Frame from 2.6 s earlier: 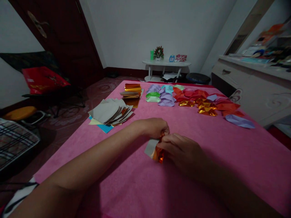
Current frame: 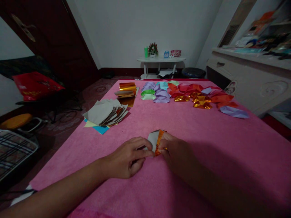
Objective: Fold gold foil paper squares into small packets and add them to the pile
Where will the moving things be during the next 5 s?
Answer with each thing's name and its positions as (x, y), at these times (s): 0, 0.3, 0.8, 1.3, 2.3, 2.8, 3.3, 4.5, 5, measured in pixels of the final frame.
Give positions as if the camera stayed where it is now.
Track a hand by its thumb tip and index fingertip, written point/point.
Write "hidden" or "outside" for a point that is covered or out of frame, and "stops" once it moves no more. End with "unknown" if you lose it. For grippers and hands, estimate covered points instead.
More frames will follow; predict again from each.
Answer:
left hand: (145, 159)/(157, 157) (145, 151)/(152, 152) (150, 154)/(154, 155) (153, 150)/(150, 151) (155, 152)/(151, 149) (154, 155)/(153, 154) (154, 150)/(151, 153) (152, 150)/(150, 154) (154, 149)/(151, 150)
right hand: (163, 149)/(162, 154) (162, 146)/(161, 153) (159, 153)/(159, 154) (160, 153)/(159, 155) (160, 154)/(158, 149) (159, 155)/(158, 153) (160, 155)/(159, 147) (163, 149)/(159, 149) (163, 149)/(159, 148)

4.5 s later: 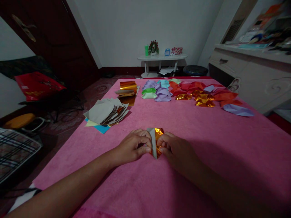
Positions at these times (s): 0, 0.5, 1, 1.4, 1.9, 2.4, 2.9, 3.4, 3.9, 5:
gold foil paper square with grey back: (156, 142) (156, 142) (157, 142) (157, 142) (157, 138) (157, 149) (166, 152) (168, 153) (169, 153) (167, 146)
left hand: (154, 150)/(151, 153) (155, 149)/(152, 149) (156, 149)/(152, 149) (157, 149)/(157, 148) (155, 147)/(157, 148) (149, 140)/(155, 137) (150, 151)/(159, 146) (159, 178)/(164, 160) (164, 163)/(165, 163) (164, 156)/(163, 156)
right hand: (165, 149)/(161, 149) (164, 149)/(161, 147) (165, 150)/(162, 147) (164, 150)/(161, 150) (159, 155)/(155, 154) (169, 157)/(168, 159) (183, 157)/(176, 157) (182, 154)/(175, 154) (183, 154)/(176, 155) (179, 147)/(178, 152)

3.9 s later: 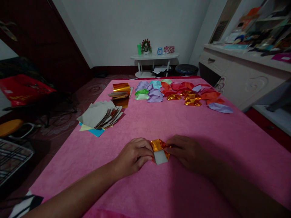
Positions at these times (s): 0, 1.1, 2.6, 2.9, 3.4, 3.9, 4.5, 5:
gold foil paper square with grey back: (160, 151) (158, 145) (153, 124) (154, 129) (154, 127) (156, 126) (156, 127) (154, 128)
left hand: (155, 160)/(156, 160) (155, 154)/(155, 154) (147, 121)/(147, 128) (150, 124)/(150, 130) (145, 119)/(146, 126) (156, 126)/(156, 123) (152, 123)/(153, 127) (151, 123)/(151, 127)
right hand: (171, 151)/(166, 152) (169, 145)/(168, 149) (158, 125)/(160, 126) (156, 125)/(158, 129) (159, 124)/(159, 124) (161, 122)/(161, 123) (161, 121)/(160, 126) (161, 123)/(165, 133)

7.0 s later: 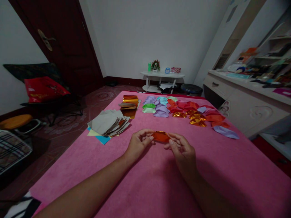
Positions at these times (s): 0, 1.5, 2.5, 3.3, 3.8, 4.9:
gold foil paper square with grey back: (161, 137) (158, 145) (159, 147) (157, 145) (160, 149) (162, 145)
left hand: (155, 138)/(154, 133) (157, 141)/(158, 136) (157, 141)/(156, 138) (156, 139)/(154, 137) (154, 143)/(154, 146) (152, 142)/(157, 143)
right hand: (170, 140)/(169, 135) (160, 147)/(161, 137) (161, 146)/(161, 138) (164, 144)/(165, 138) (176, 147)/(170, 148) (175, 147)/(167, 142)

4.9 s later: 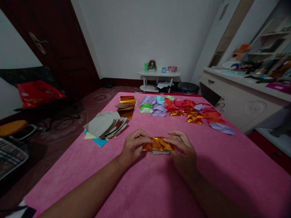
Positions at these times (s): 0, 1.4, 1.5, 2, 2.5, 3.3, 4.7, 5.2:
gold foil paper square with grey back: (159, 145) (160, 152) (160, 151) (158, 146) (155, 145) (153, 148) (156, 143) (155, 144)
left hand: (148, 142)/(154, 143) (151, 147)/(157, 144) (151, 147)/(157, 144) (149, 139)/(151, 144) (146, 140)/(146, 135) (147, 141)/(150, 137) (150, 145)/(148, 145) (148, 143)/(148, 137)
right hand: (172, 146)/(164, 141) (164, 147)/(160, 146) (165, 148)/(160, 146) (166, 142)/(164, 144) (165, 142)/(165, 141) (161, 151)/(157, 155) (166, 147)/(167, 152) (167, 147)/(169, 151)

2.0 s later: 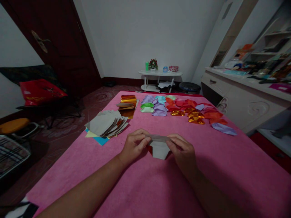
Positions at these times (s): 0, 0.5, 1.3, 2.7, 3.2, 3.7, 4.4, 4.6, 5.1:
gold foil paper square with grey back: (159, 146) (156, 145) (154, 148) (157, 143) (156, 143) (158, 143) (156, 135) (158, 136) (164, 147)
left hand: (150, 139)/(152, 143) (147, 139)/(147, 134) (148, 140)/(152, 136) (151, 145)/(149, 144) (149, 143)/(149, 137) (154, 151)/(155, 148) (154, 133)/(154, 132) (156, 135)/(157, 134) (161, 146)/(163, 144)
right hand: (168, 141)/(165, 144) (166, 142)/(167, 140) (162, 151)/(158, 154) (167, 146)/(168, 152) (169, 147)/(170, 150) (167, 146)/(163, 148) (171, 139)/(171, 132) (166, 143)/(164, 137) (167, 141)/(167, 141)

